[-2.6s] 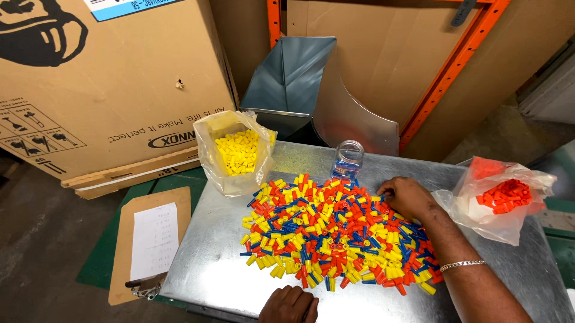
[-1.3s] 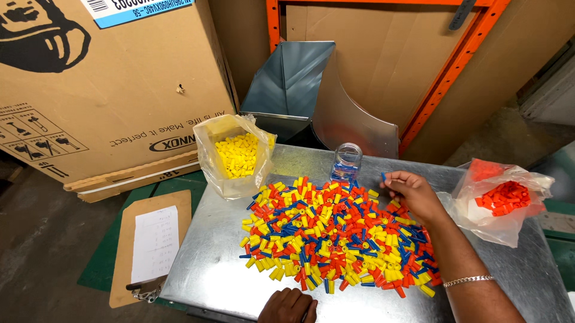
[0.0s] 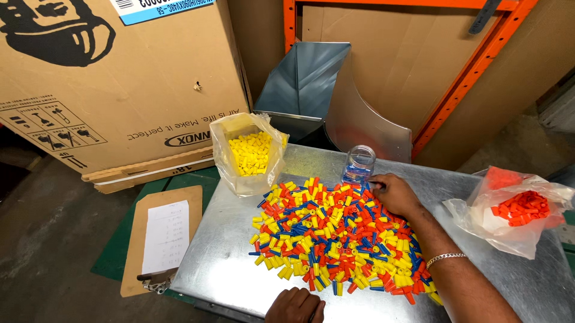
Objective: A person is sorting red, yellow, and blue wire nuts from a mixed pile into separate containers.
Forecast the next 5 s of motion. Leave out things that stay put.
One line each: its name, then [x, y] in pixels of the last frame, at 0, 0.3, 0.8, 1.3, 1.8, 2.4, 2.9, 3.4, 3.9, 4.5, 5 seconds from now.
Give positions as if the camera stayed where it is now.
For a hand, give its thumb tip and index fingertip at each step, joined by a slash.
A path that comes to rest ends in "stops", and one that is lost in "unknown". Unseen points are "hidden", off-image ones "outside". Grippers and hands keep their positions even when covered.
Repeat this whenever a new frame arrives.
yellow wire nut: hidden hidden [395, 200] [391, 197] [307, 195] hidden hidden hidden hidden hidden hidden
right hand: [373, 188]/[368, 180] [381, 192]/[371, 186] [392, 202]/[385, 196] [395, 200]/[386, 193] [314, 192]/[318, 195] [295, 163]/[290, 161] [321, 188]/[317, 186] [300, 188]/[299, 184] [322, 165]/[317, 167] [374, 150]/[371, 150] [414, 192]/[410, 193]

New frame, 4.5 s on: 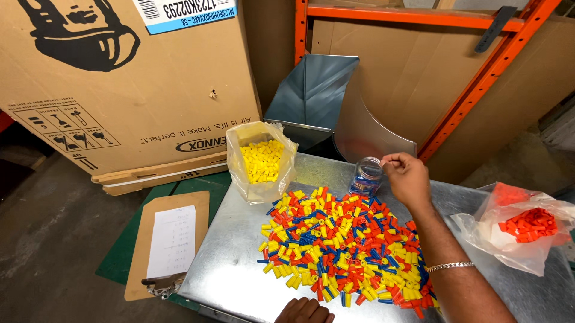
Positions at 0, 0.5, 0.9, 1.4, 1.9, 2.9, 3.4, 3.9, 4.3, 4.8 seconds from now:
red wire nut: hidden hidden hidden [388, 208] [478, 226] hidden hidden hidden hidden hidden
red wire nut: hidden hidden hidden hidden hidden [462, 264] [462, 264] [463, 265] [463, 257] [557, 209]
right hand: [385, 162]/[383, 162] [424, 205]/[419, 205] [402, 214]/[398, 207] [384, 208]/[383, 208] [473, 225]/[469, 225] [479, 290]/[473, 291] [476, 283]/[471, 276] [462, 270]/[463, 266] [461, 264]/[457, 261] [547, 230]/[556, 220]

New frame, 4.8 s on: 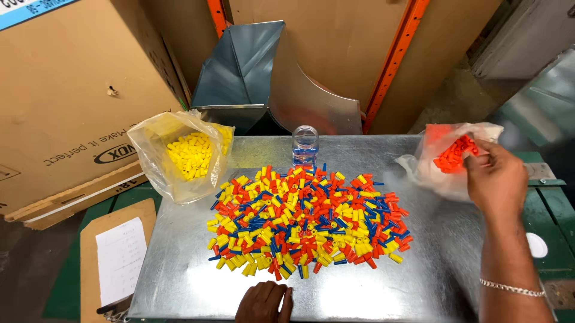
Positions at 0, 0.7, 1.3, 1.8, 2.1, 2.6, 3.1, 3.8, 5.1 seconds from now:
yellow wire nut: hidden hidden hidden hidden hidden hidden [263, 171] [247, 201] hidden
right hand: [464, 158]/[472, 147] [362, 224]/[359, 206] [296, 217]/[288, 207] [200, 173]/[199, 153] [253, 153]/[246, 149] [259, 164]/[249, 162] [265, 170]/[260, 172] [252, 199]/[248, 193] [229, 178]/[224, 173]

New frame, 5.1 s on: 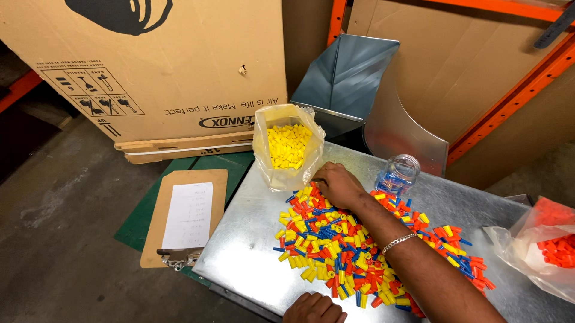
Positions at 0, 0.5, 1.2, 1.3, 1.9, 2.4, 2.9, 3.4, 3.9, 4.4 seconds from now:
red wire nut: hidden hidden hidden hidden [446, 217] outside hidden hidden hidden hidden
yellow wire nut: hidden hidden hidden hidden hidden hidden [453, 228] [447, 229] [321, 176] hidden
right hand: [316, 183]/[311, 176] [313, 187]/[312, 183] [316, 193]/[314, 185] [317, 193]/[315, 187] [446, 216]/[443, 213] outside [459, 228]/[452, 221] [455, 225]/[450, 228] [328, 174]/[322, 174] [367, 154]/[359, 154]

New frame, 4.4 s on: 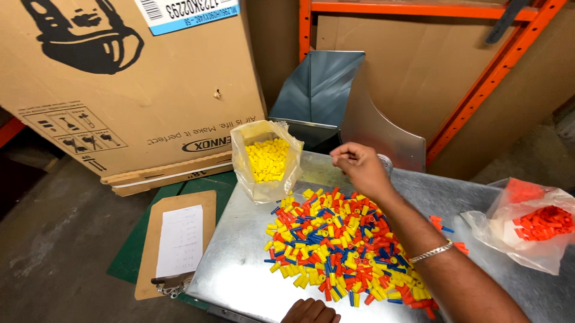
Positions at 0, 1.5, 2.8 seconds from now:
right hand: [338, 158]/[331, 159] [288, 154]/[290, 154] [379, 218]/[378, 212]

